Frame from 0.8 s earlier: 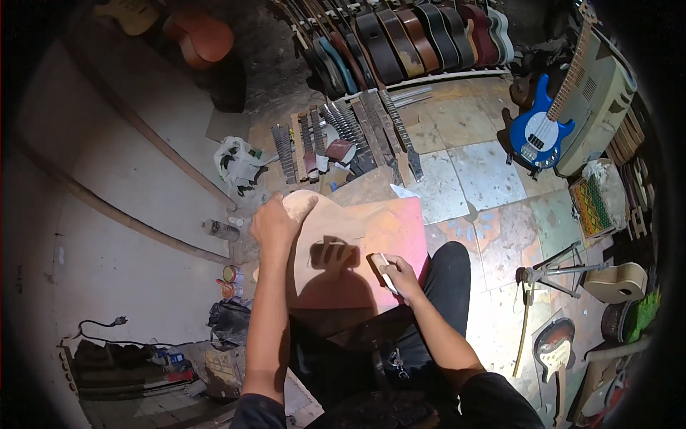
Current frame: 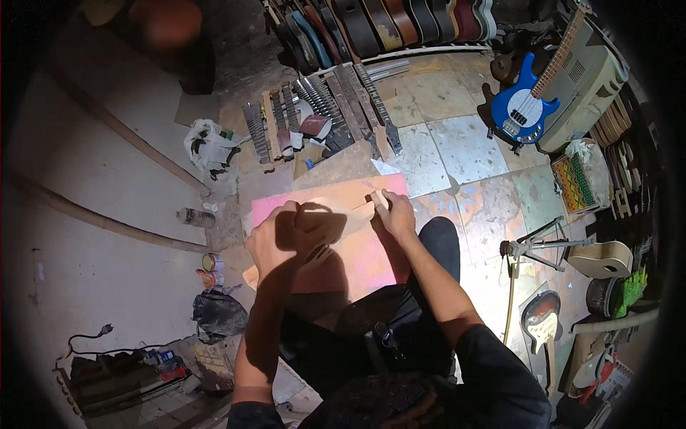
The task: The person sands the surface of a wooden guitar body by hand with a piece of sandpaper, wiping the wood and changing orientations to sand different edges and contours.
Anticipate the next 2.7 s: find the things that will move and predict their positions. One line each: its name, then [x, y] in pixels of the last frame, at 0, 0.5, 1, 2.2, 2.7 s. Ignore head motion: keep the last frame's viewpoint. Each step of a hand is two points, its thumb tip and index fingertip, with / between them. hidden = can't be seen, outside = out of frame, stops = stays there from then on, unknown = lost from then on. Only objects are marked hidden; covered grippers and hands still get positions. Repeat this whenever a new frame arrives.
unfinished wooden guitar body: [318, 228] [316, 231] [314, 231] [319, 234] [351, 274]
left hand: [324, 229]/[294, 217] [316, 232]/[299, 212] [317, 236]/[299, 211] [320, 244]/[302, 221] [365, 301]/[364, 282]
right hand: [372, 205]/[378, 192] [373, 213]/[376, 195] [371, 211]/[374, 194] [381, 205]/[384, 192] [390, 219]/[382, 205]

